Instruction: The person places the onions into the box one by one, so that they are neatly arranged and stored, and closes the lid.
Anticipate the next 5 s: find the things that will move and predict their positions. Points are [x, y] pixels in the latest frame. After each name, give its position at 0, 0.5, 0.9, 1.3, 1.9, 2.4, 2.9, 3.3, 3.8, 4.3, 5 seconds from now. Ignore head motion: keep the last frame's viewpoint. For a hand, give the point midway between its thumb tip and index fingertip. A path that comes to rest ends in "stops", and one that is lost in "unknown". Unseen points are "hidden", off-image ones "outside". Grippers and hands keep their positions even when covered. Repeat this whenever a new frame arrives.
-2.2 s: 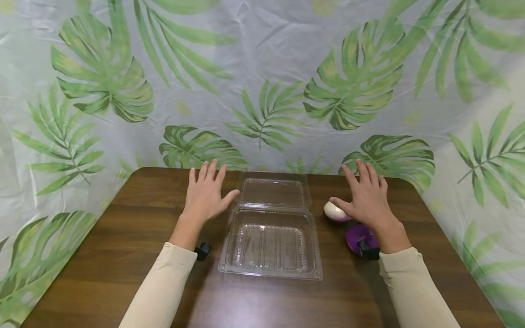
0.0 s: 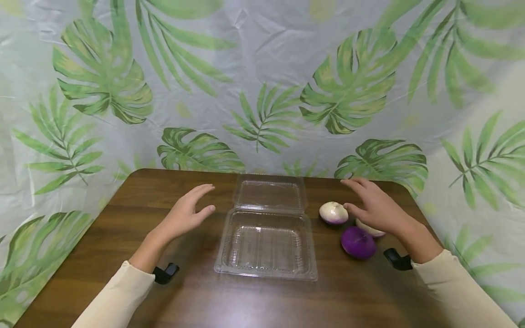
left hand: [220, 196] [211, 206] [216, 215] [225, 221] [230, 222] stops

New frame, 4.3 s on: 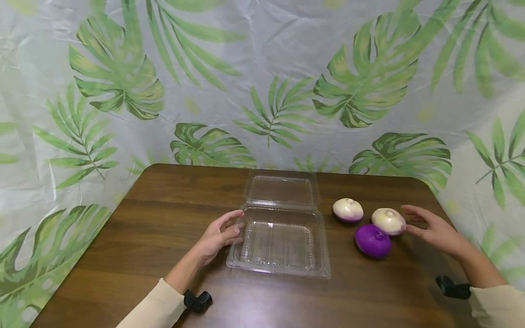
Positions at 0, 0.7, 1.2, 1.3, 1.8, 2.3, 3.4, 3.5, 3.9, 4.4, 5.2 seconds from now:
white onion with purple base: [388, 221] [388, 221] [389, 221] [389, 221] [388, 221] [388, 221] [399, 214] [400, 214] [405, 208] [411, 201] [402, 192]
right hand: [401, 215] [395, 217] [388, 218] [387, 219] [387, 218] [387, 220] [399, 211] [399, 210] [404, 205] [409, 198] [403, 189]

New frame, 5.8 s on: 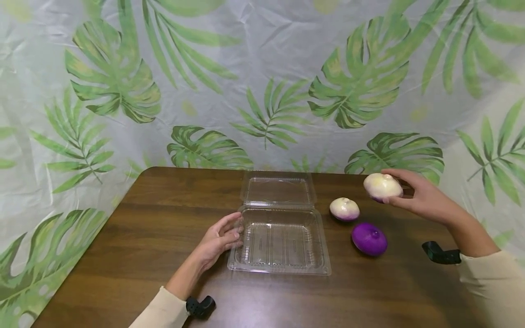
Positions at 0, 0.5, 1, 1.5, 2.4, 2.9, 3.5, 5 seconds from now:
white onion with purple base: [383, 187] [367, 187] [344, 192] [327, 191] [307, 188] [296, 192] [282, 204] [267, 225]
right hand: [384, 185] [369, 186] [346, 190] [328, 191] [309, 188] [297, 193] [285, 202] [269, 223]

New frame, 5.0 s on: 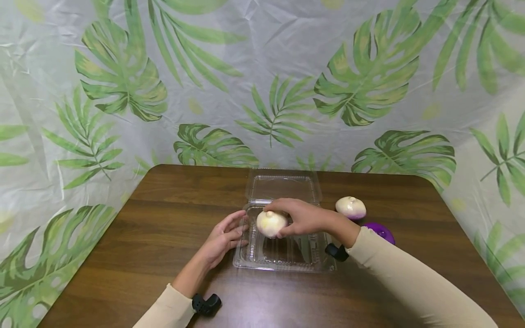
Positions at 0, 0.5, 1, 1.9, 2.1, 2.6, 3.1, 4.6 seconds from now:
right hand: [273, 221] [270, 223] [266, 227] [268, 227] [268, 226] [268, 225] [269, 225] [349, 194]

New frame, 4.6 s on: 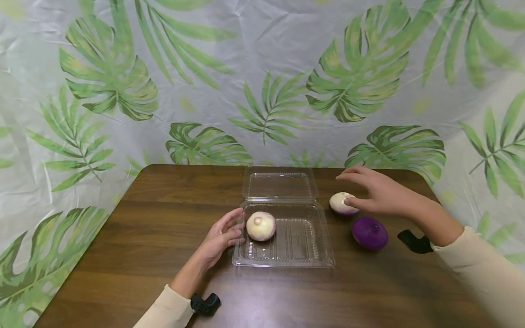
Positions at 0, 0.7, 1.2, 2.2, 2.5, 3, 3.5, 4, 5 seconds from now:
purple onion: [370, 233] [370, 233] [370, 233] [370, 234] [370, 234] [373, 228] [379, 220] [384, 215] [386, 200]
right hand: [342, 190] [376, 204] [378, 219] [373, 229] [372, 228] [376, 222] [383, 216] [388, 211] [390, 197]

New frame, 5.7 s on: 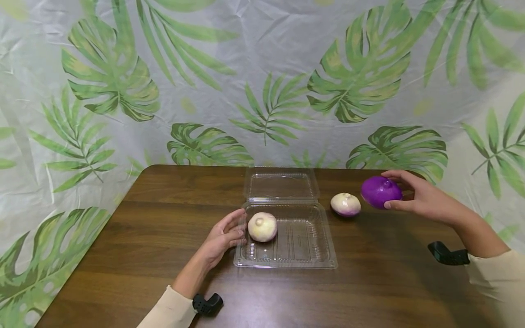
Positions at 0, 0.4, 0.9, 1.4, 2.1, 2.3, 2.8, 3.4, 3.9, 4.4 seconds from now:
purple onion: [381, 192] [372, 190] [358, 191] [340, 197] [310, 211] [305, 214] [299, 219] [299, 223] [298, 232] [296, 239]
right hand: [386, 189] [376, 187] [361, 189] [343, 194] [313, 208] [308, 210] [302, 216] [303, 220] [302, 228] [301, 236]

